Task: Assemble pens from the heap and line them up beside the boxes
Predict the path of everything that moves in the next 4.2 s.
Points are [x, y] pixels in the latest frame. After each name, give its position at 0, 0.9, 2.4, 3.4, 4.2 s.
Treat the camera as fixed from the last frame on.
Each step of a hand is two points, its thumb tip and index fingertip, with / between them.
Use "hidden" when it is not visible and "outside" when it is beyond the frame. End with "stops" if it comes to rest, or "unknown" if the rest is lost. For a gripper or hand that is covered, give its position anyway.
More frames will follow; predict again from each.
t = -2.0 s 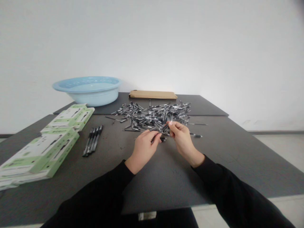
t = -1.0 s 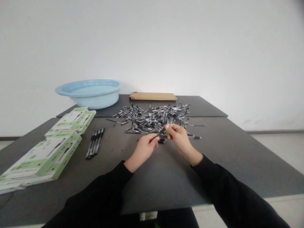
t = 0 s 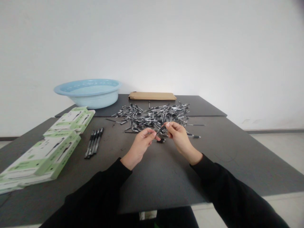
left hand: [158, 133]/[155, 134] [158, 137]/[158, 142] [156, 136]/[156, 140] [157, 133]/[157, 138] [155, 136]/[156, 141]

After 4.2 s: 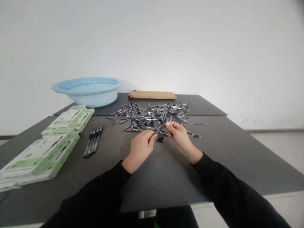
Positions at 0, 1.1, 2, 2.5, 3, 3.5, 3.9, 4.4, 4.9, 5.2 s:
black gel pen: [159, 130] [159, 130] [158, 131] [156, 129] [156, 129] [157, 130] [157, 130] [129, 123] [134, 123] [134, 123]
left hand: [156, 135]/[156, 140] [158, 132]/[158, 137] [155, 133]/[154, 139] [154, 128]/[156, 136] [155, 129]/[153, 135] [158, 134]/[158, 140] [156, 134]/[151, 143] [132, 117]/[133, 121] [137, 120]/[139, 124] [137, 120]/[139, 124]
right hand: [166, 123]/[168, 130] [165, 123]/[164, 126] [163, 123]/[166, 130] [162, 123]/[161, 125] [161, 124]/[159, 125] [161, 125]/[159, 126] [161, 125]/[159, 127] [157, 122]/[154, 120] [149, 126]/[148, 124] [149, 125]/[148, 124]

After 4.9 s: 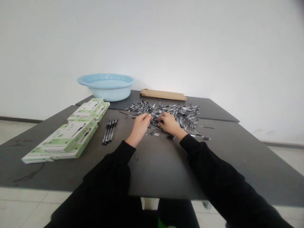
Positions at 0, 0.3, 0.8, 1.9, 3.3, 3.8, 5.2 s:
black gel pen: [148, 118] [148, 118] [145, 116] [161, 126] [162, 128] [167, 127] [169, 126]
clear pen cap: hidden hidden [163, 115] [165, 123] [176, 120] [176, 119] [172, 122]
left hand: [151, 116]/[152, 120] [151, 116]/[153, 120] [155, 114]/[152, 117] [165, 123]/[160, 128] [164, 124]/[165, 131] [168, 129]/[166, 136] [168, 129]/[163, 137]
right hand: [160, 123]/[158, 121] [159, 122]/[158, 121] [162, 116]/[161, 116] [162, 127]/[164, 121] [177, 118]/[176, 118] [178, 117]/[175, 116] [173, 121]/[171, 120]

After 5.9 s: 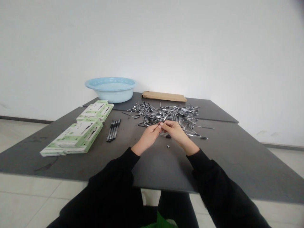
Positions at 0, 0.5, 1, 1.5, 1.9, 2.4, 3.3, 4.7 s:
black gel pen: [161, 124] [128, 134] [120, 131] stops
left hand: [161, 126]/[159, 133] [117, 132]/[122, 127] [110, 135]/[114, 130] [113, 136]/[114, 132] [113, 136]/[114, 132] [112, 136]/[113, 131] [113, 137]/[115, 131] [117, 137]/[117, 130]
right hand: [159, 123]/[161, 130] [129, 127]/[130, 131] [123, 126]/[122, 127] [122, 125]/[122, 127] [123, 124]/[122, 123] stops

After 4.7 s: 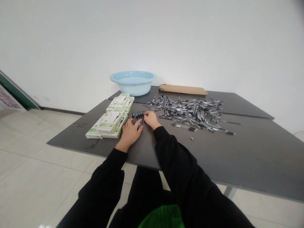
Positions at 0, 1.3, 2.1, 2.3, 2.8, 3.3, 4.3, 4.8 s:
thin pen refill: hidden hidden hidden hidden hidden [222, 130] [192, 119] [192, 120]
left hand: [141, 126]/[140, 120] [162, 122]/[161, 115] [187, 119]/[186, 112] [186, 119]/[186, 112] [185, 118]/[184, 112] [184, 118]/[184, 112] [192, 122]/[195, 123] [191, 123]/[194, 125]
right hand: [146, 116]/[143, 115] [179, 112]/[175, 110] [216, 120]/[212, 118] [222, 124]/[218, 122] [225, 131]/[220, 129] [225, 131]/[220, 131] [206, 117]/[202, 115] [217, 121]/[217, 125]

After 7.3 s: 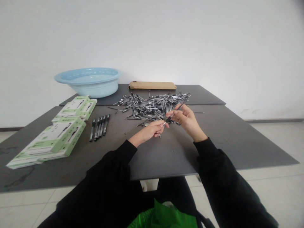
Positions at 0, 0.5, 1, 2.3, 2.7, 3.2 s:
clear pen barrel with black grip: [174, 113] [155, 119] [154, 120] [162, 123] [163, 123] [165, 121]
small silver pen tip: [160, 137] [160, 137] [159, 135] [179, 108] [178, 109] [174, 114]
left hand: [165, 126]/[168, 128] [158, 117]/[160, 120] [158, 117]/[160, 121] [164, 124]/[164, 128] stops
right hand: [174, 111]/[176, 110] [164, 129]/[164, 128] [160, 136]/[160, 137] [181, 108]/[180, 109] [178, 110]/[178, 112] [173, 114]/[174, 115]

